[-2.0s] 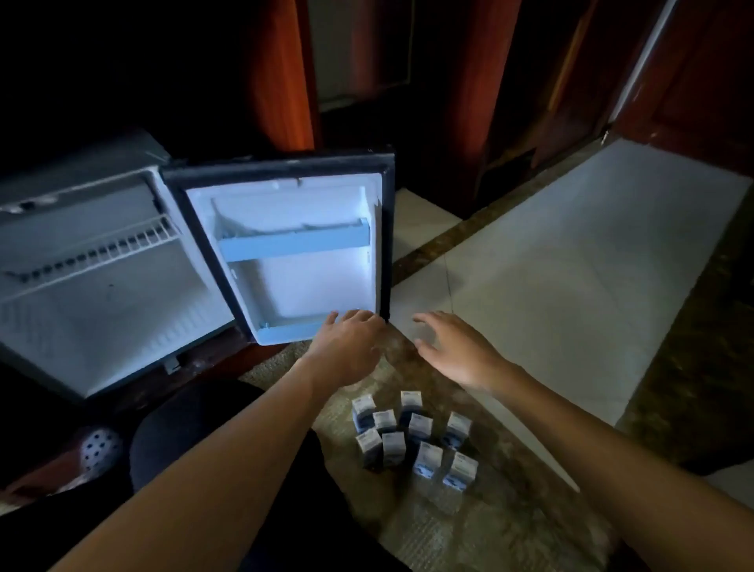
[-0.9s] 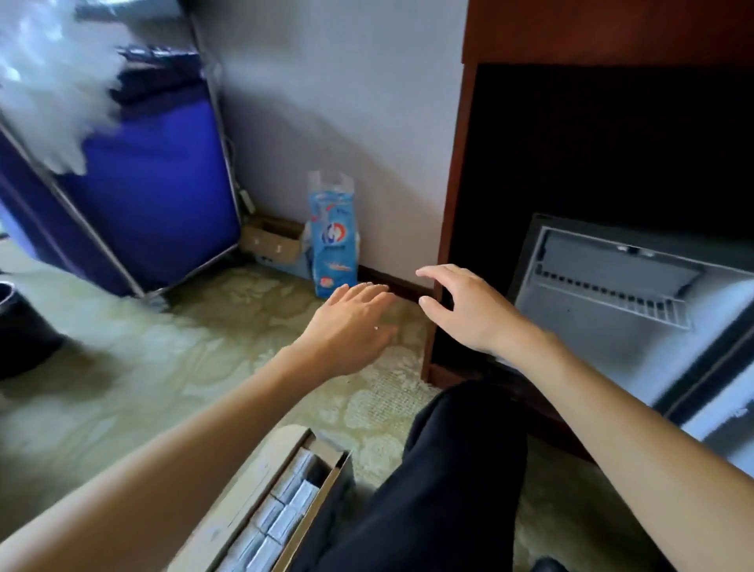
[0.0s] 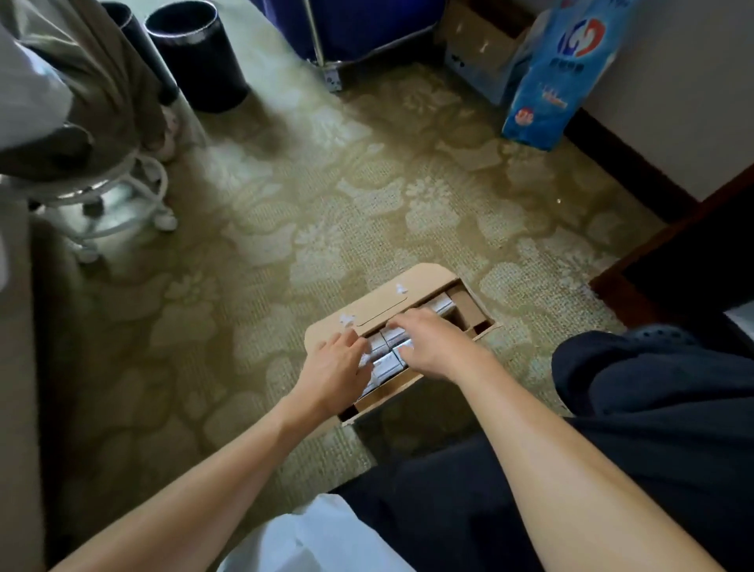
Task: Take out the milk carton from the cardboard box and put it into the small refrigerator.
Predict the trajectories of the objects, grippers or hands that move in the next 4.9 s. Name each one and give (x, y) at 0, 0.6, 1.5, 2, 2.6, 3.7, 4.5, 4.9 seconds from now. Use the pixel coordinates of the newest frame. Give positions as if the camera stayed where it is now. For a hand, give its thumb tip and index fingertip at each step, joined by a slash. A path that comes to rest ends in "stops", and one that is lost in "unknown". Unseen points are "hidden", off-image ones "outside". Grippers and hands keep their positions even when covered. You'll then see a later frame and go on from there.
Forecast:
blue and white milk carton: (363, 382) (363, 382) (359, 376) (370, 356) (681, 235) outside outside outside
blue and white milk carton: (384, 368) (384, 368) (382, 364) (405, 345) outside outside outside outside
left hand: (372, 365)/(367, 353) (364, 386)/(355, 372) (373, 387)/(353, 369) (382, 367)/(374, 341) (674, 251)/(707, 197) outside outside outside
right hand: (401, 343)/(389, 321) (383, 362)/(375, 353) (397, 370)/(388, 345) (416, 357)/(410, 329) (734, 276)/outside outside outside outside

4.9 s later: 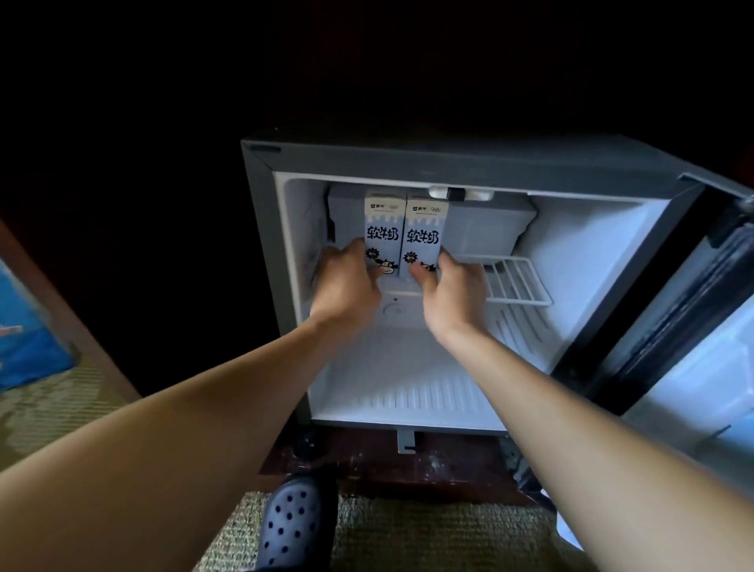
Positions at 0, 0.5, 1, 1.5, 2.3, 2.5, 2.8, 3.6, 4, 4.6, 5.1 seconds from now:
left hand: (373, 268)/(369, 265) (373, 258)/(362, 252) (367, 259)/(367, 256) (363, 257)/(360, 257) (232, 457)/(257, 346) outside unknown
right hand: (412, 260)/(424, 258) (414, 247)/(432, 259) (409, 253)/(428, 258) (404, 255)/(426, 258) (296, 446)/(342, 327) outside/(71, 350) unknown

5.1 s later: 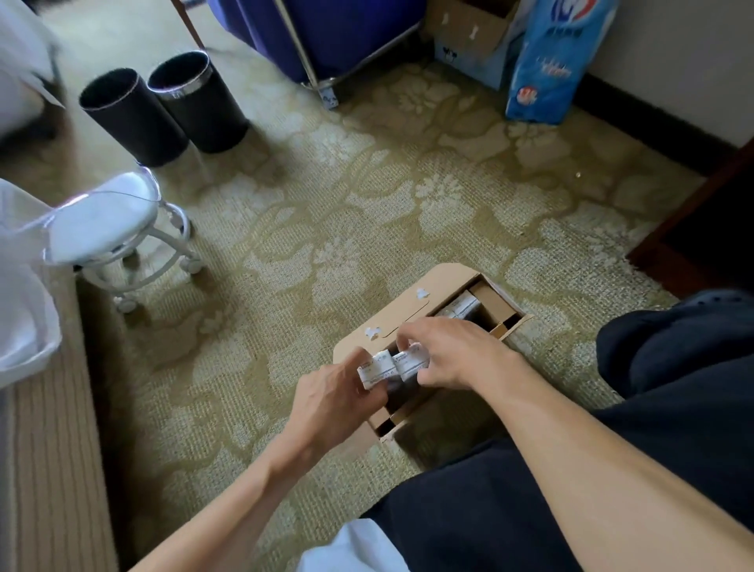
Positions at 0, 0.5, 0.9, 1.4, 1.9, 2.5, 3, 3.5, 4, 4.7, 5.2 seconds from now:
blue and white milk carton: (377, 372) (537, 310) outside outside outside outside outside outside outside outside outside
blue and white milk carton: (410, 362) (592, 308) outside outside outside outside outside outside outside outside outside
left hand: (384, 382)/(366, 369) (528, 322)/(516, 290) outside outside outside outside outside outside outside outside outside
right hand: (423, 366)/(402, 345) (589, 320)/(577, 284) outside outside outside outside outside outside outside outside outside

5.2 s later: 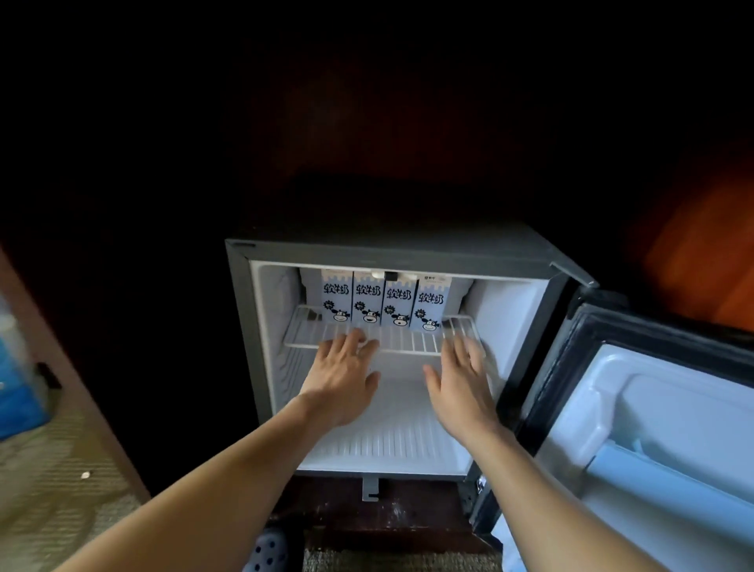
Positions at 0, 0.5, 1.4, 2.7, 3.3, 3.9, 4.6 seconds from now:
left hand: (377, 368)/(377, 341) (224, 510)/(245, 411) unknown
right hand: (428, 361)/(447, 336) (332, 464)/(330, 405) unknown

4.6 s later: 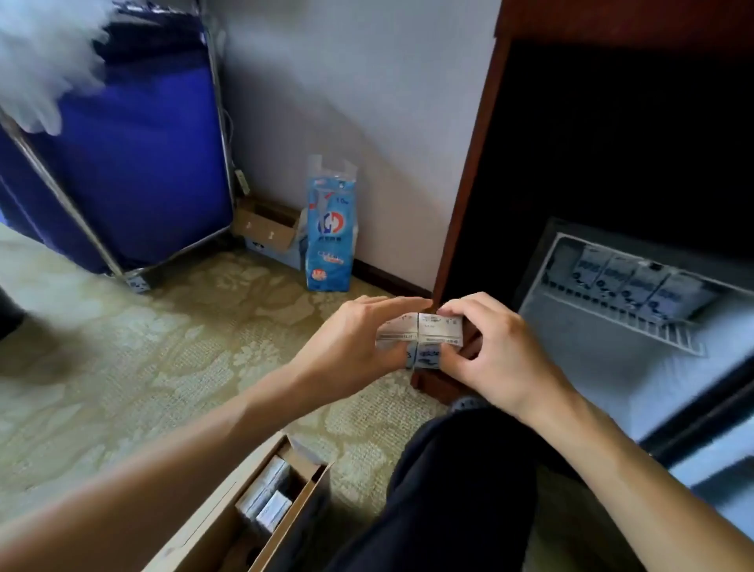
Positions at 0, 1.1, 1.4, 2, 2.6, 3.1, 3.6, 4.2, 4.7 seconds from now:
blue and white milk carton: (397, 337) (550, 360) (547, 358) (536, 356) (530, 335) stops
blue and white milk carton: (438, 339) (570, 367) (564, 368) (559, 365) (550, 343) stops
left hand: (417, 348)/(427, 301) (548, 363)/(558, 348) (545, 363)/(556, 350) (530, 372)/(523, 362) (522, 347)/(516, 345) (522, 346)/(513, 343) (534, 367)/(525, 351) (607, 386)/(614, 357) outside
right hand: (440, 348)/(437, 318) (571, 372)/(570, 358) (567, 374)/(565, 360) (553, 379)/(555, 379) (543, 354)/(545, 360) (540, 353)/(542, 357) (548, 383)/(549, 380) (633, 393)/(639, 363) outside

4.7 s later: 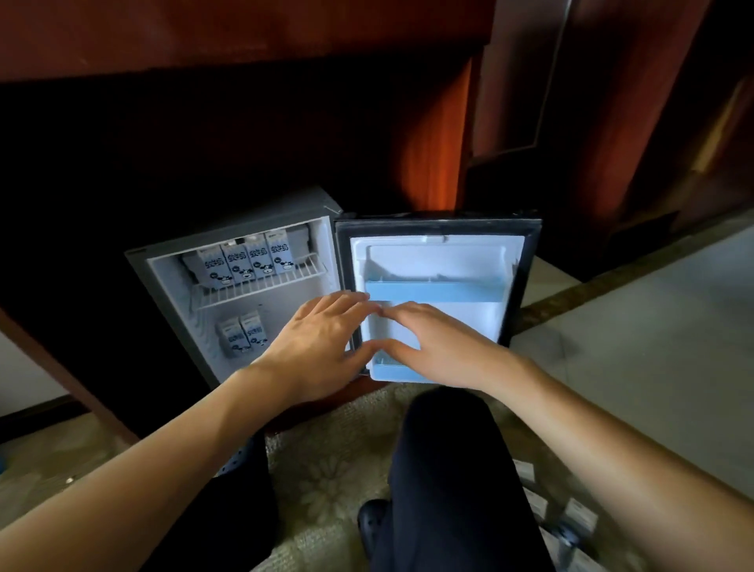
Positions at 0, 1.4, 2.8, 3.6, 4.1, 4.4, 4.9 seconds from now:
blue and white milk carton: hidden outside outside outside outside (126, 357) (257, 337)
blue and white milk carton: hidden outside outside outside outside (170, 330) (278, 326)
left hand: (382, 337)/(382, 298) outside outside outside outside (144, 347)/(138, 334) (264, 336)/(257, 334)
right hand: (377, 339)/(369, 300) outside outside outside (4, 452)/outside (183, 339)/(171, 308) (279, 328)/(273, 313)

